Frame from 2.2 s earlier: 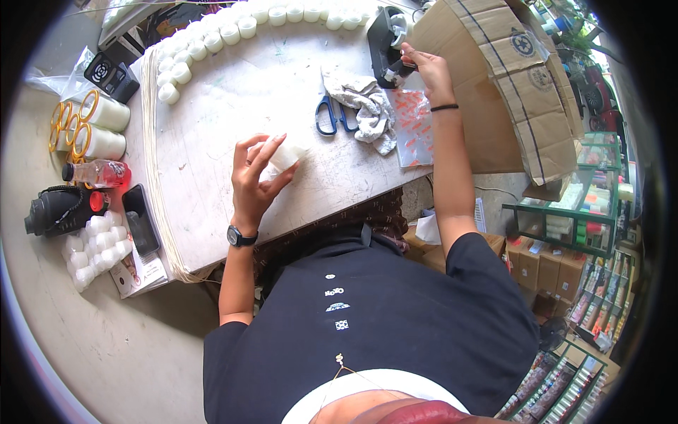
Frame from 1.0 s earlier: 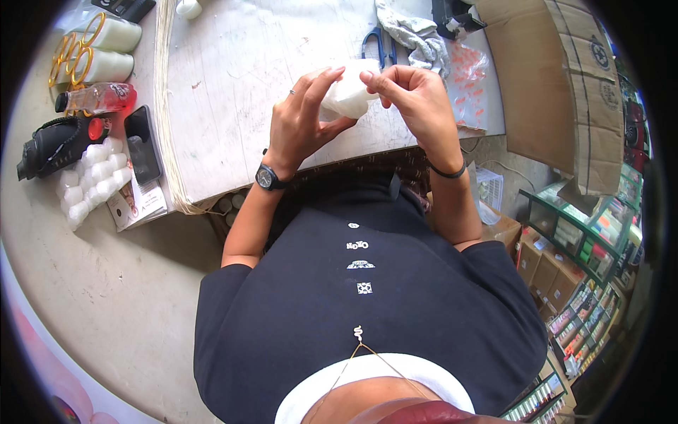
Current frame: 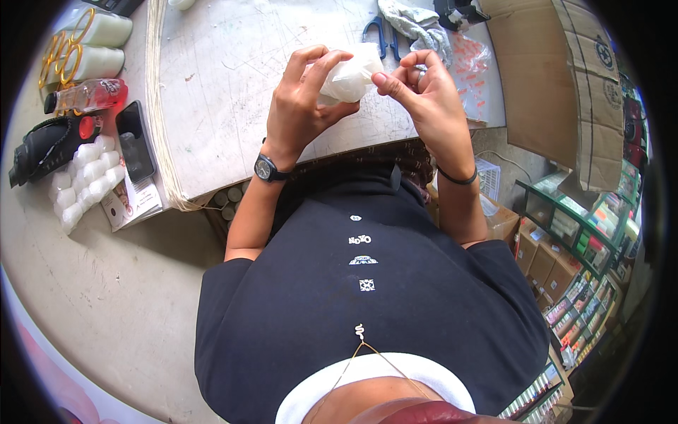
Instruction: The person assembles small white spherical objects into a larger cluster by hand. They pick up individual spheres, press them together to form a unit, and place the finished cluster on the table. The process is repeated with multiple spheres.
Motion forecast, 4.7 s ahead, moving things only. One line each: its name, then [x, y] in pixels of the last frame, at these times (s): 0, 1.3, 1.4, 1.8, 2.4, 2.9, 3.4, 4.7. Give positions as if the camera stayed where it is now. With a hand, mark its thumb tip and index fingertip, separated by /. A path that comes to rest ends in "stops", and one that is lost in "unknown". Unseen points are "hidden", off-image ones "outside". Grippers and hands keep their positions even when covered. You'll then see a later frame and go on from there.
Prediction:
plastic-wrapped bundle of white candles: [351, 74] [324, 48] [320, 52] [317, 63] [325, 60] [328, 60] [327, 59] [341, 68]
left hand: [359, 100]/[351, 55] [341, 70]/[312, 25] [339, 71]/[312, 29] [336, 75]/[320, 39] [335, 74]/[332, 32] [341, 73]/[336, 32] [340, 72]/[336, 28] [348, 86]/[359, 30]
right hand: [376, 74]/[396, 64] [429, 55]/[361, 16] [464, 42]/[418, 14] [493, 10]/[478, 11] [468, 23]/[468, 33] [472, 31]/[470, 43] [475, 29]/[473, 33] [398, 48]/[378, 58]

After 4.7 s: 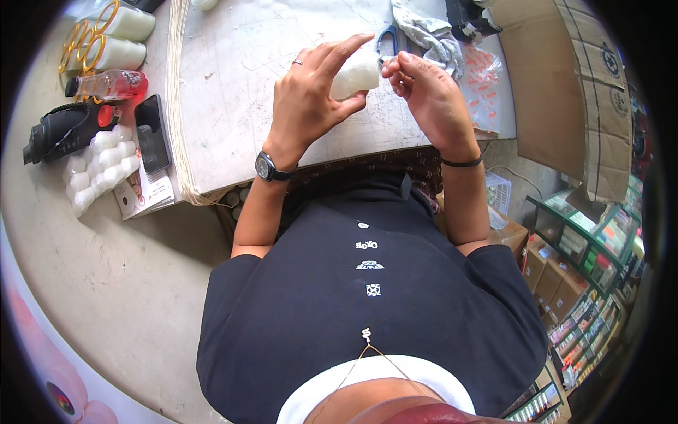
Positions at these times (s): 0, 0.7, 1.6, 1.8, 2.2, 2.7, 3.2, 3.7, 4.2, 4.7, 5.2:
plastic-wrapped bundle of white candles: [355, 73] [354, 78] [320, 60] [339, 50] [350, 58] [350, 79] [348, 73] [341, 82] [344, 85] stops
left hand: [362, 92]/[372, 37] [362, 94]/[372, 55] [353, 90]/[326, 24] [371, 88]/[333, 18] [366, 77]/[349, 26] [359, 79]/[361, 55] [356, 87]/[353, 41] [356, 102]/[331, 35] [361, 104]/[361, 56] [358, 100]/[357, 60] [357, 103]/[354, 62]
right hand: [409, 56]/[390, 65] [399, 75]/[384, 91] [342, 58]/[365, 63] [338, 60]/[385, 34] [520, 39]/[504, 33] [489, 5]/[481, 7] [479, 36]/[473, 38] [401, 53]/[387, 67] [375, 64]/[364, 81] [380, 73]/[367, 86] [371, 87]/[381, 74]

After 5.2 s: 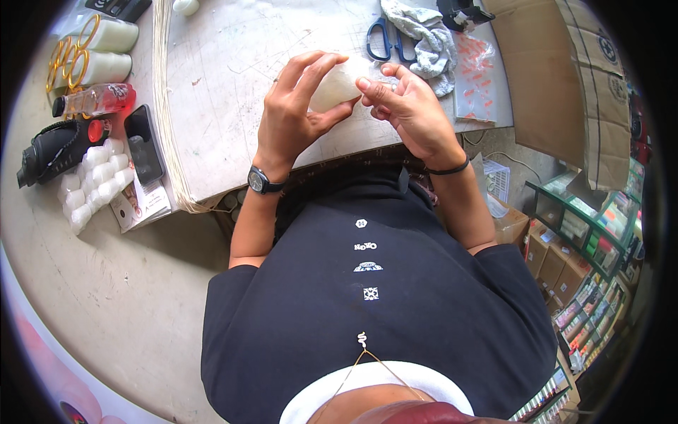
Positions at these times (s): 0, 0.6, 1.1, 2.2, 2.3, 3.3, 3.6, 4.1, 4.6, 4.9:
plastic-wrapped bundle of white candles: [336, 86] [315, 59] [313, 57] [345, 59] [339, 63] [357, 56] [356, 56] [360, 61] [358, 59] [355, 58]
left hand: [348, 100]/[342, 58] [336, 76]/[301, 30] [318, 66]/[303, 22] [352, 72]/[349, 37] [354, 71]/[340, 31] [368, 77]/[371, 23] [370, 78]/[373, 27] [370, 86]/[370, 37] [368, 79]/[365, 34] [365, 84]/[362, 35]
right hand: [362, 83]/[372, 68] [331, 48]/[348, 41] [475, 28]/[475, 23] [474, 22]/[467, 23] [471, 20]/[464, 21] [390, 41]/[375, 47] [391, 41]/[375, 50] [381, 41]/[380, 64] [374, 50]/[392, 67] [372, 63]/[367, 17]

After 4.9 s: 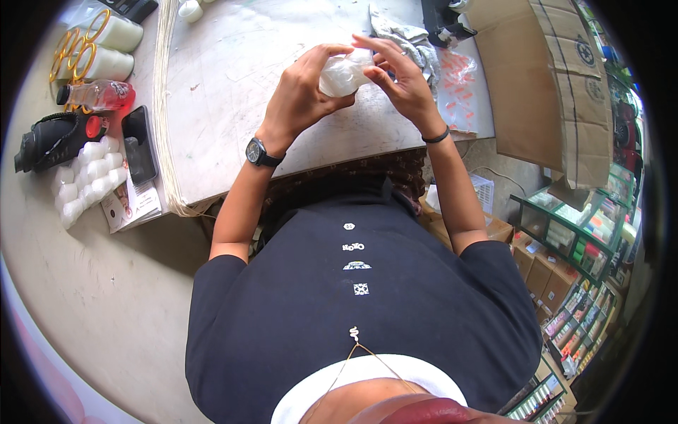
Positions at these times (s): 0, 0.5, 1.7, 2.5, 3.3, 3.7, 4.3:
plastic-wrapped bundle of white candles: [344, 72] [339, 65] [335, 62] [337, 60] [340, 68] [344, 71] [347, 71]
left hand: [353, 97]/[352, 51] [343, 90]/[356, 57] [342, 87]/[353, 74] [346, 87]/[354, 76] [351, 92]/[323, 33] [352, 95]/[348, 54] [355, 94]/[359, 50]
right hand: [360, 77]/[358, 34] [351, 79]/[351, 38] [395, 58]/[397, 51] [472, 29]/[468, 37] [386, 75]/[372, 76] [364, 66]/[360, 73] [365, 69]/[362, 76]

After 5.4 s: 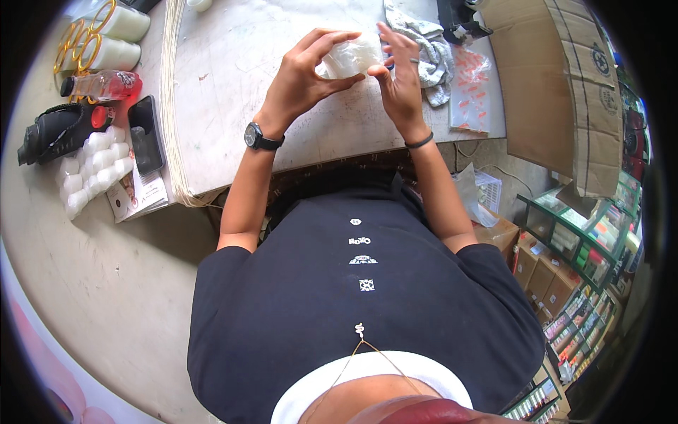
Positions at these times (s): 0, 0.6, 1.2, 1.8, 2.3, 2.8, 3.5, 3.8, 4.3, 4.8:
plastic-wrapped bundle of white candles: [351, 57] [349, 57] [349, 51] [347, 55] [349, 60] [353, 77] [359, 81] [360, 78] [361, 82] [332, 59]
left hand: [359, 80]/[359, 36] [357, 82]/[351, 32] [351, 79]/[374, 64] [357, 78]/[326, 26] [357, 79]/[336, 39] [367, 98]/[354, 48] [369, 99]/[376, 60] [368, 97]/[376, 59] [367, 100]/[374, 66] [343, 78]/[328, 30]
right hand: [358, 71]/[380, 30] [380, 59]/[370, 42] [485, 34]/[468, 22] [487, 6]/[482, 6] [483, 46]/[489, 54] [402, 68]/[385, 76] [390, 75]/[379, 86] [394, 83]/[382, 91] [386, 95]/[407, 86] [343, 66]/[375, 39]

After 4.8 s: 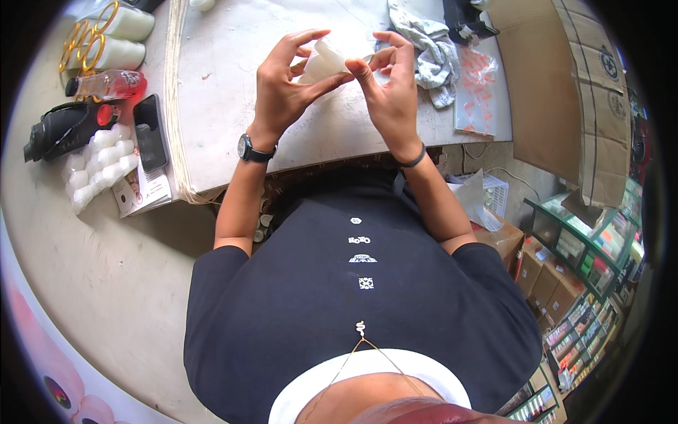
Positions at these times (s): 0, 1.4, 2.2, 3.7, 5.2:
plastic-wrapped bundle of white candles: [333, 59] [349, 64] [351, 71] [369, 91] [336, 56]
left hand: [345, 79]/[329, 30] [361, 90]/[337, 61] [363, 91]/[336, 60] [377, 115]/[378, 75] [346, 81]/[316, 34]
right hand: [344, 66]/[378, 39] [503, 17]/[493, 21] [456, 39]/[445, 41] [395, 103]/[388, 111] [337, 59]/[361, 29]

